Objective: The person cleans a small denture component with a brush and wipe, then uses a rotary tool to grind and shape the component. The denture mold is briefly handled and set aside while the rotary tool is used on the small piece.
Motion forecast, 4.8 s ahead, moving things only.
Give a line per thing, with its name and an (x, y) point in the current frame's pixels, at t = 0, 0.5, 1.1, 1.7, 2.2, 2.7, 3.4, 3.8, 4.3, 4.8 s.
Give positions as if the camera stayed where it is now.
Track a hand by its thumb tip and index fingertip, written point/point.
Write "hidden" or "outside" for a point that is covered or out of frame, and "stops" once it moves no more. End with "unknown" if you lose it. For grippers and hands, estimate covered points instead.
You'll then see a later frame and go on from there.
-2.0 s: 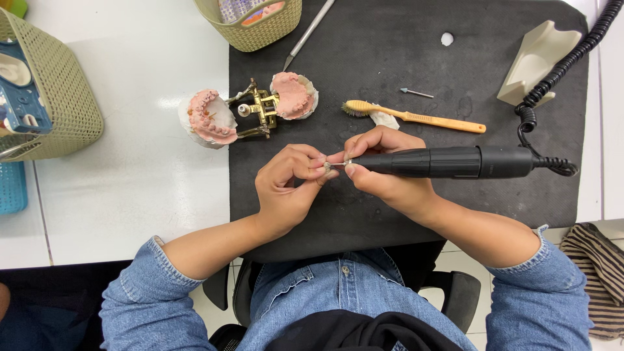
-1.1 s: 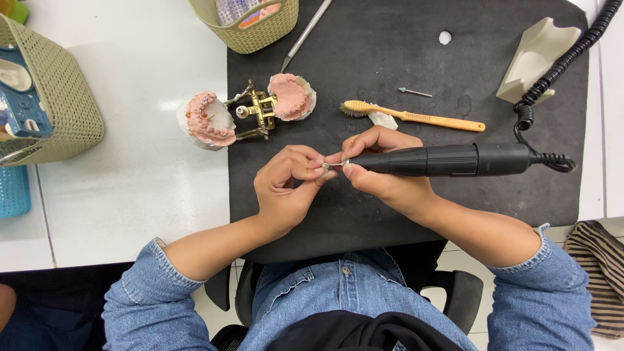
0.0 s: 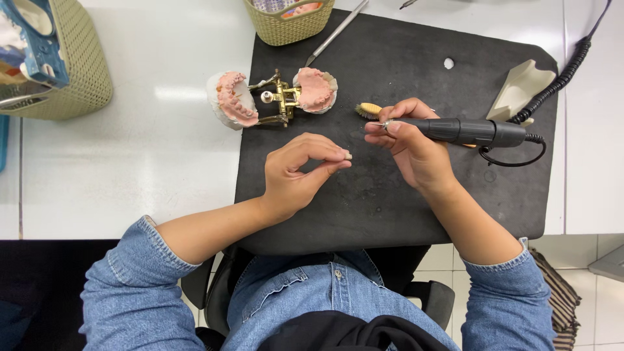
black rotary tool handpiece: (456, 131) (449, 123) (438, 120) (436, 120) (436, 118) (433, 135) (440, 156) (441, 165) (439, 169) (438, 169)
small denture tooth piece: (348, 155) (331, 129) (331, 127) (331, 126) (328, 130) (338, 135) (341, 147) stops
left hand: (344, 164)/(340, 156) (330, 139)/(334, 121) (324, 134)/(330, 121) (325, 133)/(331, 120) (324, 137)/(330, 125) (332, 142)/(335, 138) (337, 153)/(343, 142) (338, 157)/(344, 146) stops
right hand: (392, 123)/(393, 117) (396, 116)/(394, 110) (392, 118)/(389, 116) (389, 122)/(386, 117) (391, 121)/(387, 118) (374, 135)/(374, 128) (365, 150)/(372, 140) (362, 154)/(371, 144) (360, 157)/(369, 146) (358, 158)/(366, 147)

